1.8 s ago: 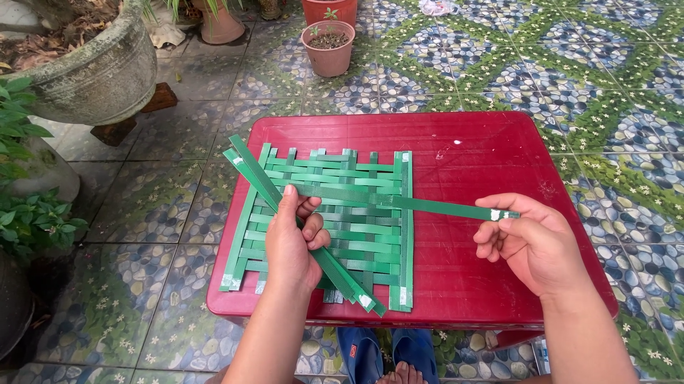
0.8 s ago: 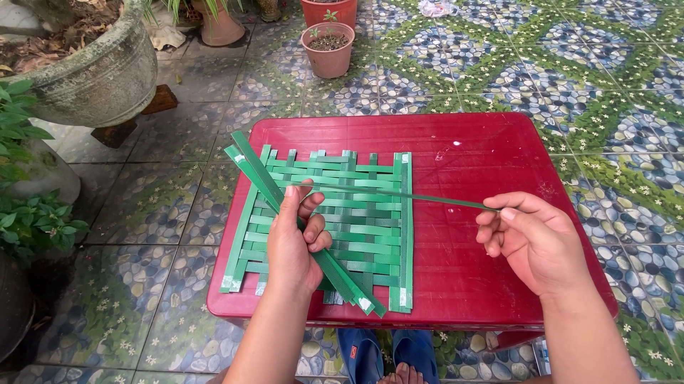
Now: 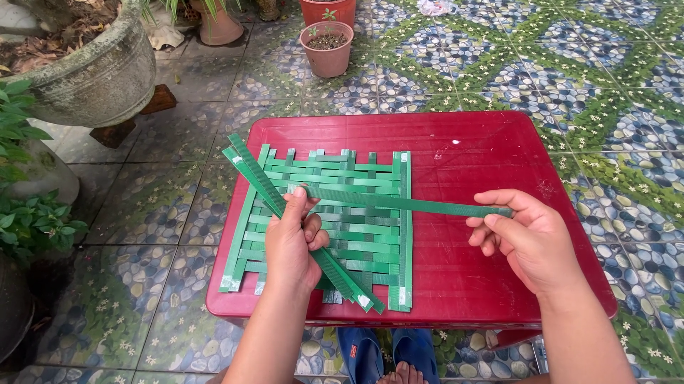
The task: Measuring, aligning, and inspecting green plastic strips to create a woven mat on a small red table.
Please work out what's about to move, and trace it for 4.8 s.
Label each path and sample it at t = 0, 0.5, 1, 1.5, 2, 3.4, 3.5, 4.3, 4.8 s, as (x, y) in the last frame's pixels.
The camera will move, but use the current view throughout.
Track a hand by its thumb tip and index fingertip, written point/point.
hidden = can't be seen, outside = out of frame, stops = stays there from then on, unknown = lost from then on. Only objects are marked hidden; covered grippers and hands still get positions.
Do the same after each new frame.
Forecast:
dark green plastic strip with white patch: (400, 203) (401, 203) (401, 203) (400, 202) (400, 205) (402, 201) (402, 201) (456, 177) (449, 193)
plain dark green plastic strip: hidden hidden hidden hidden hidden hidden hidden (338, 227) (377, 227)
bright green plastic strip with white patch: (301, 233) (301, 232) (301, 233) (303, 233) (303, 233) (302, 233) (302, 232) (333, 230) (367, 233)
bunch of light green plastic strips: (307, 233) (307, 232) (307, 233) (308, 233) (308, 233) (308, 233) (308, 232) (344, 265) (368, 269)
left hand: (299, 189)/(297, 199) (300, 190)/(297, 199) (299, 190)/(303, 187) (300, 190)/(305, 184) (300, 190)/(305, 184) (293, 187)/(305, 202) (293, 188)/(306, 202) (336, 210)/(360, 194) (380, 225)/(393, 212)
right hand: (487, 219)/(474, 198) (487, 218)/(475, 200) (487, 218)/(477, 198) (479, 223)/(475, 199) (470, 229)/(467, 202) (484, 218)/(474, 206) (485, 218)/(475, 206) (519, 218)/(503, 209) (400, 255)/(401, 263)

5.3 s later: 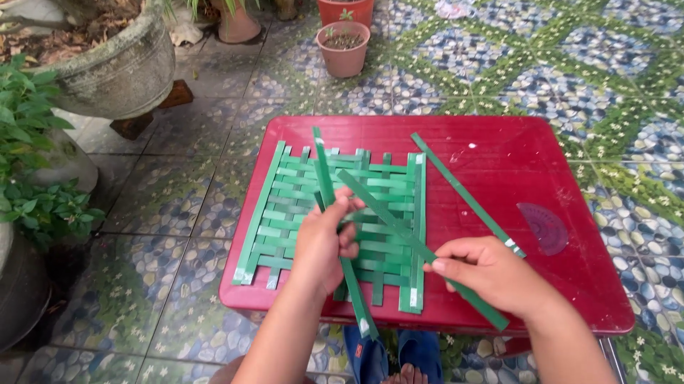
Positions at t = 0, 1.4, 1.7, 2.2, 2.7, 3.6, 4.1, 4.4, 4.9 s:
plain dark green plastic strip: (421, 249) (406, 209) (490, 180) (470, 191) stops
bright green plastic strip with white patch: (335, 219) (315, 231) (337, 232) (370, 226) (410, 199) (380, 201) (381, 205) (383, 198) (369, 228)
bunch of light green plastic strips: (346, 267) (333, 258) (348, 265) (373, 262) (363, 264) (351, 254) (336, 246) (345, 247) (348, 243)
left hand: (347, 198)/(350, 191) (304, 189)/(315, 190) (337, 211)/(355, 193) (371, 213)/(385, 202) (354, 198)/(371, 187) (275, 190)/(320, 235) (242, 195)/(293, 236) (275, 202)/(289, 230) (263, 201)/(288, 228)
right hand: (433, 264)/(422, 271) (493, 229)/(477, 234) (543, 208)/(521, 212) (414, 254)/(410, 272) (457, 238)/(452, 249) (410, 263)/(406, 271) (411, 260)/(408, 269) (416, 257)/(410, 265) (403, 278)/(405, 266)

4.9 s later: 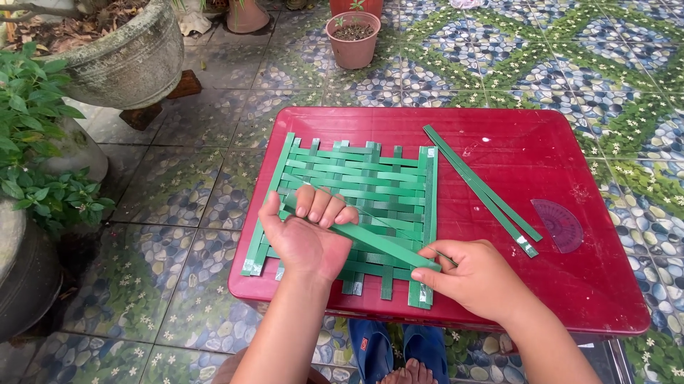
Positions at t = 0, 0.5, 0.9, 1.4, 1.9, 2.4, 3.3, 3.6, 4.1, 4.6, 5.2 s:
dark green plastic strip with white patch: (480, 194) (480, 194) (480, 194) (480, 194) (480, 194) (480, 194) (495, 191) (488, 192) (491, 191) (405, 196) (365, 206)
plain dark green plastic strip: (485, 187) (485, 187) (485, 187) (485, 187) (485, 187) (485, 187) (500, 187) (502, 187) (498, 185) (406, 194) (368, 204)
bright green plastic strip with white patch: (381, 221) (390, 222) (384, 214) (386, 207) (555, 163) (493, 165) (500, 186) (485, 192) (485, 190) (403, 195) (369, 204)
bunch of light green plastic strips: (361, 235) (369, 222) (374, 227) (377, 223) (540, 160) (530, 183) stops
left hand: (277, 191)/(301, 219) (299, 179)/(320, 176) (297, 176)/(322, 185) (307, 176)/(329, 180) (316, 180)/(346, 172) (320, 183)/(347, 180) (332, 186)/(360, 187) (334, 186)/(361, 187) (336, 186)/(364, 187) (381, 199)/(375, 185) (343, 188)/(355, 186)
right hand: (415, 272)/(417, 260) (424, 265)/(423, 253) (424, 260)/(409, 258) (421, 264)/(441, 287) (563, 207)/(583, 208) (513, 226)/(526, 216) (512, 247)/(522, 236) (509, 242)/(522, 234) (512, 237)/(520, 232) (461, 242)/(459, 250) (426, 244)/(432, 236)

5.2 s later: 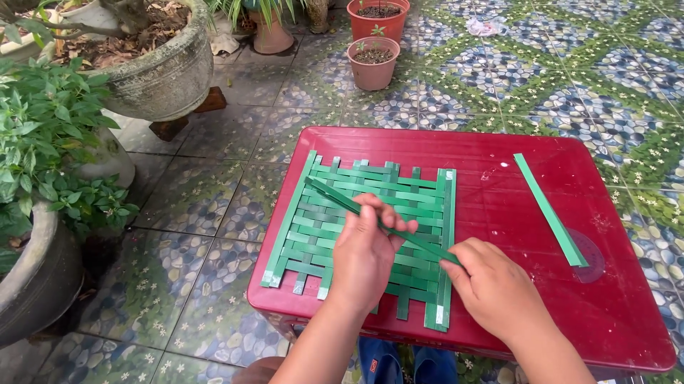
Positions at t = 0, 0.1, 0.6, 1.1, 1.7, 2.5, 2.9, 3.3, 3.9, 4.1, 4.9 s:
dark green plastic strip with white patch: (389, 225) (402, 225) (432, 229) (433, 232) (426, 230) (417, 228) (417, 227) (409, 227) (394, 222) (403, 231) (414, 221)
plain dark green plastic strip: (389, 223) (401, 223) (431, 229) (433, 232) (426, 230) (417, 228) (417, 226) (411, 225) (398, 219) (408, 229) (426, 219)
bright green plastic strip with white patch: (389, 223) (402, 223) (432, 228) (433, 231) (426, 230) (417, 227) (418, 224) (415, 224) (408, 221) (418, 237) (440, 230)
left hand: (365, 206)/(378, 205) (395, 214)/(405, 211) (415, 225)/(343, 165) (404, 226)/(396, 189) (384, 206)/(382, 183) (375, 205)/(380, 184) (368, 206)/(376, 184) (368, 201)/(362, 209) (407, 220)/(415, 210) (409, 220)/(417, 216) (433, 235)/(424, 262)
right hand: (444, 265)/(449, 258) (454, 261)/(454, 257) (483, 252)/(470, 251) (481, 253)/(473, 253) (478, 257)/(478, 268) (472, 260)/(477, 271) (469, 258)/(475, 262) (463, 260)/(463, 261) (443, 277)/(436, 291) (436, 286)/(422, 304) (434, 275)/(418, 296)

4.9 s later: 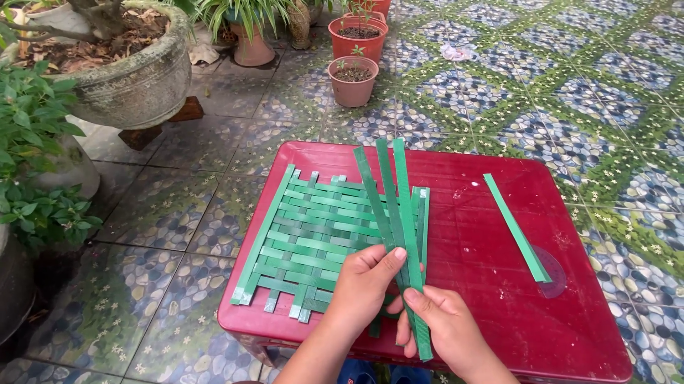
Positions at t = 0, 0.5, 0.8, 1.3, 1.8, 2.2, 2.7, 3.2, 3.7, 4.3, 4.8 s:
dark green plastic strip with white patch: (386, 237) (379, 245) (361, 250) (353, 256) (357, 253) (371, 251) (361, 247) (350, 232) (347, 233) (355, 240) (356, 239)
plain dark green plastic strip: (398, 235) (388, 243) (372, 247) (367, 253) (372, 250) (399, 241) (460, 243) (460, 243) (461, 247) (465, 245) (455, 249)
bright green plastic strip with white patch: (411, 245) (402, 256) (385, 262) (378, 265) (384, 264) (410, 246) (484, 252) stops
left hand: (405, 250)/(395, 278) (375, 234)/(375, 248) (313, 205)/(319, 203) (310, 208)/(308, 217) (325, 212)/(322, 217) (373, 239)/(374, 247) (356, 225)/(355, 243) (344, 219)/(354, 218) (341, 219)/(353, 210) (350, 223)/(363, 215) (351, 224)/(364, 217)
right hand: (406, 290)/(391, 311) (403, 294)/(390, 315) (398, 303)/(386, 328) (398, 307)/(387, 333) (399, 304)/(388, 330) (410, 282)/(395, 296) (475, 261)/(493, 274) (429, 281)/(424, 269) (470, 272)/(478, 266) (479, 269)/(494, 272) (480, 287)/(487, 289)

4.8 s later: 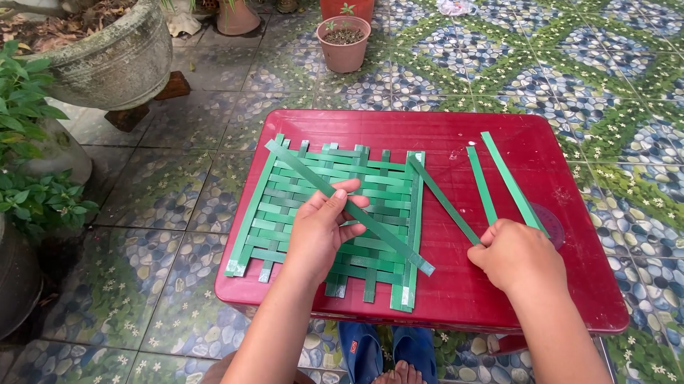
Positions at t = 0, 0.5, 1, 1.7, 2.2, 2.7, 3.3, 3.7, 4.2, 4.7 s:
dark green plastic strip with white patch: (351, 207) (351, 209) (352, 209) (348, 211) (353, 221) (372, 228) (404, 206) (401, 201) (470, 213) (472, 211)
plain dark green plastic strip: (453, 212) (453, 216) (460, 211) (480, 204) (458, 221) (432, 223) (434, 216) (442, 206) (491, 207) (480, 216)
left hand: (345, 192)/(358, 184) (342, 194)/(356, 186) (343, 194)/(358, 186) (345, 193)/(360, 188) (347, 195)/(363, 190) (379, 208)/(384, 215) (412, 235)/(402, 236) (407, 238)/(399, 236) (464, 252)/(465, 243) (469, 251)/(469, 244)
right hand: (479, 248)/(486, 251) (480, 256)/(487, 241) (476, 252)/(481, 252) (478, 233)/(483, 230) (463, 220)/(437, 250) (433, 235)/(414, 247) (407, 264)/(405, 255) (409, 261)/(407, 253) (454, 260)/(448, 255) (449, 270)/(447, 267)

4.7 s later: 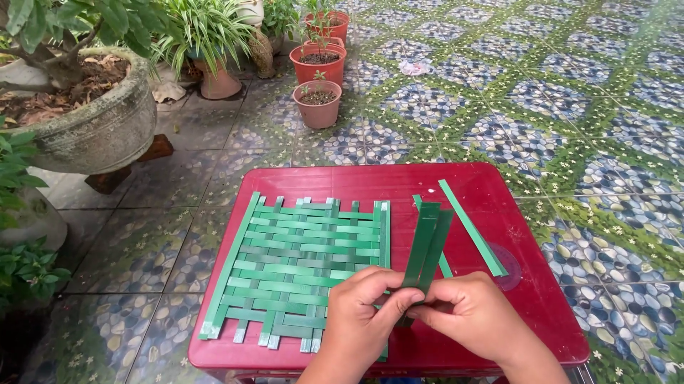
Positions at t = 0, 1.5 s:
plain dark green plastic strip: (433, 259) (419, 257)
left hand: (420, 293)/(419, 287) (411, 290)/(401, 286)
right hand: (411, 312)/(409, 310) (450, 276)/(451, 275)

